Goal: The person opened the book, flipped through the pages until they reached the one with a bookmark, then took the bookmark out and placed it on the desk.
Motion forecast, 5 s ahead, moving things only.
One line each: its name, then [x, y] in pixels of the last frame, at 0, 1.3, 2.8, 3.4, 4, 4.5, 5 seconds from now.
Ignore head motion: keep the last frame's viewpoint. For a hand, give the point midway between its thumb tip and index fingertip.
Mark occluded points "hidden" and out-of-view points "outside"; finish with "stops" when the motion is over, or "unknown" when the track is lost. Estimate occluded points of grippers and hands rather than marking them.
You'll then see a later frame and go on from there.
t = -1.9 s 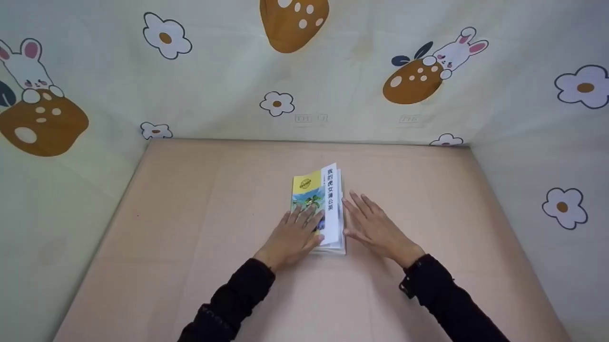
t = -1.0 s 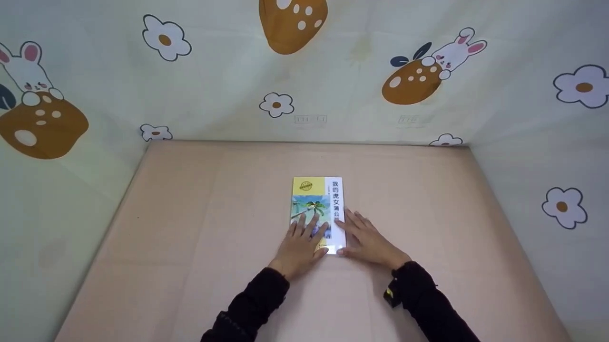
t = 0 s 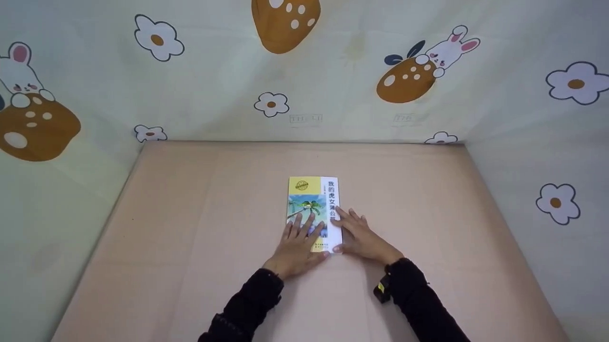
paperback book with illustrated cover: [314, 214] [315, 214] [297, 212] stops
left hand: [320, 240] [318, 237] [288, 238] [316, 234] [320, 239] stops

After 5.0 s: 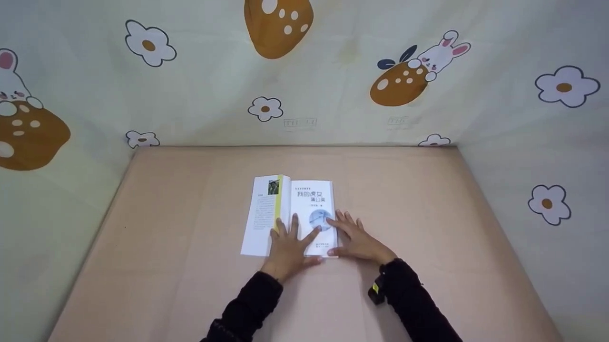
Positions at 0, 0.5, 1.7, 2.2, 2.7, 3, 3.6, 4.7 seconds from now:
left hand: [317, 247] [315, 246] [288, 225] [257, 241] [251, 234] [269, 233] [294, 235] [309, 241]

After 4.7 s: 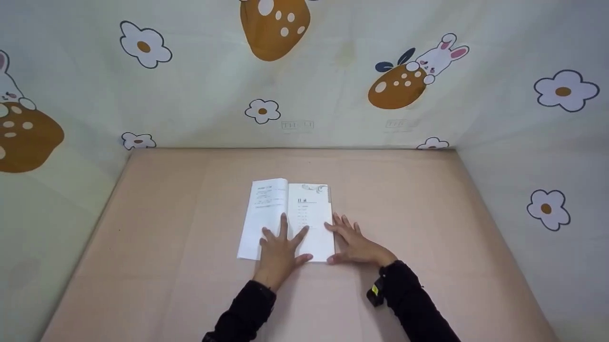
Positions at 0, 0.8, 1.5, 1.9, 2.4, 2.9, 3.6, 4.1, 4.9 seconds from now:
left hand: [306, 245] [307, 249] [304, 248] [298, 240] [275, 234] [255, 235] [260, 236] [268, 233] [283, 237]

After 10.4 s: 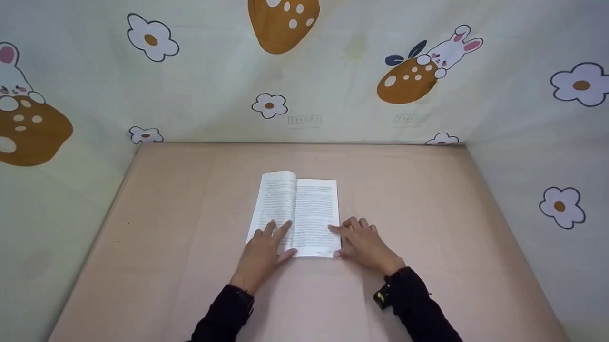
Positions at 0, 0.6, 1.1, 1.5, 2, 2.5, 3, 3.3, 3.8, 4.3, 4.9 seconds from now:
left hand: [290, 239] [294, 242] [296, 245] [297, 244] [293, 236] [264, 236] [260, 230] [261, 238] [274, 236] [282, 237] [286, 238]
right hand: [327, 244] [326, 242] [325, 238] [327, 227] [322, 237] [323, 239] [325, 240] stops

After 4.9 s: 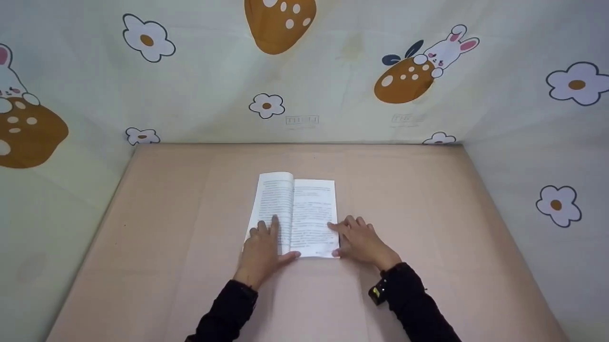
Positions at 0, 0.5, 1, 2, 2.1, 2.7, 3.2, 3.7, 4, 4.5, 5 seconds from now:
left hand: [284, 238] [285, 241] [288, 242] [281, 237] [280, 236] [262, 233] [258, 237] [255, 244] [255, 245] [273, 240] [282, 235]

